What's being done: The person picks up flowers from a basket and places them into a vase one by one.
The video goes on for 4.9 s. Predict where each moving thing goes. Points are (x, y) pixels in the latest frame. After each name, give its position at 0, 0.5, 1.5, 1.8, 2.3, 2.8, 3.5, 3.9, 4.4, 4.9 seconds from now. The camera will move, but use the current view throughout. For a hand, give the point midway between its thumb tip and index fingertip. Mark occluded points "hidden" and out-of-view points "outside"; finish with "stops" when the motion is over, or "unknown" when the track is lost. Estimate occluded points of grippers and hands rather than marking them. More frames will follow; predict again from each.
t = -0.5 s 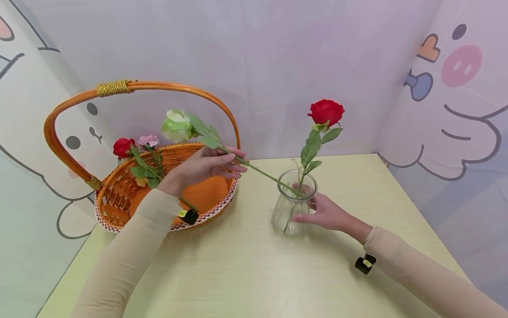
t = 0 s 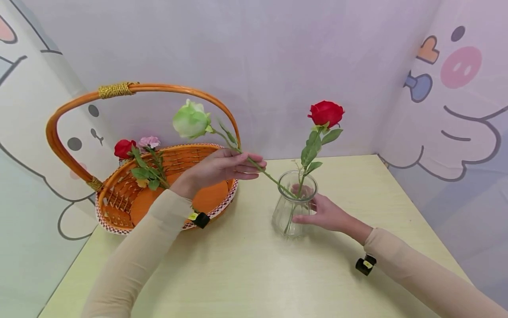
pale green rose: (231, 146) (252, 143) (281, 141) (289, 147) (292, 149) (296, 149) (298, 149) (301, 149) (297, 149) (292, 148)
left hand: (256, 160) (271, 157) (291, 165) (296, 171) (299, 169) (301, 170) (300, 158) (302, 159) (299, 158) (269, 161)

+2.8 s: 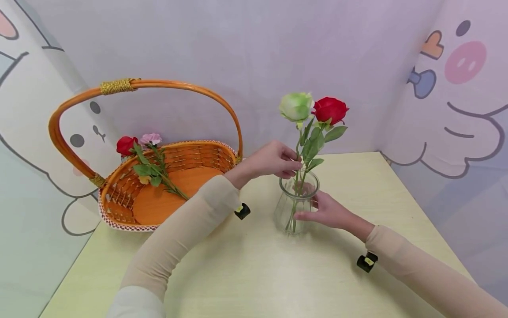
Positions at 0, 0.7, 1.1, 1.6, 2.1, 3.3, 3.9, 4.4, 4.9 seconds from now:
left hand: (303, 167) (302, 155) (304, 156) (301, 155) (271, 158) (159, 146) (152, 156) unknown

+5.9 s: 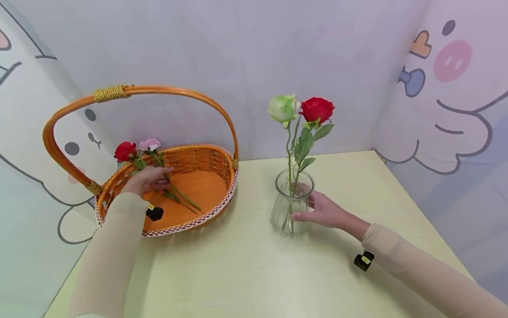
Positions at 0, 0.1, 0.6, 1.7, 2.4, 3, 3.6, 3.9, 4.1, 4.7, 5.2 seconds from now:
pink carnation: (162, 165) (162, 165) (162, 165) (161, 163) (159, 156) (157, 150) (148, 152) (154, 153) (159, 153) (177, 151) (191, 151)
left hand: (163, 169) (163, 169) (164, 169) (167, 170) (162, 162) (161, 156) (165, 157) (171, 157) (175, 158) (194, 160) (211, 163)

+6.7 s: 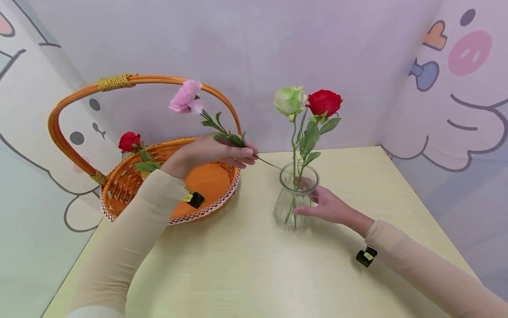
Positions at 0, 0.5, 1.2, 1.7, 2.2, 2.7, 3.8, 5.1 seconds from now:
pink carnation: (233, 139) (254, 143) (274, 145) (287, 146) stops
left hand: (253, 156) (270, 162) (287, 167) (289, 161) (286, 159) (252, 161) (158, 156) (169, 168)

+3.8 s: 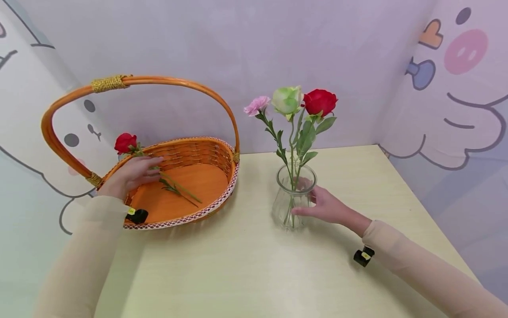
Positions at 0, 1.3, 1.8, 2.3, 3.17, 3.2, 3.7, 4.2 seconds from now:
red rose: (146, 161) (147, 162) (149, 160) (149, 160) (147, 159) (147, 158) (162, 149) (162, 150)
left hand: (154, 157) (166, 169) (169, 169) (171, 168) (166, 165) (167, 165) (181, 160) (185, 160)

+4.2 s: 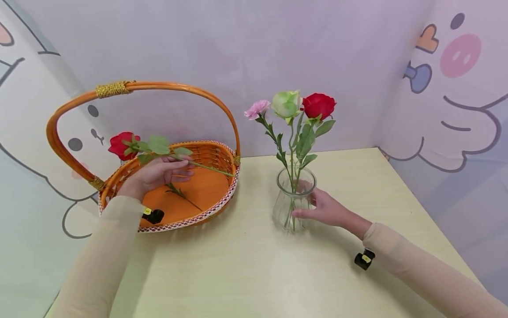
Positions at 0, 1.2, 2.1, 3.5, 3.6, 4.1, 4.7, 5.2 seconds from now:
red rose: (164, 153) (195, 150) (211, 146) (238, 146) (243, 145) (255, 145) (267, 146) (264, 146)
left hand: (186, 163) (223, 169) (245, 162) (274, 163) (277, 162) (284, 167) stops

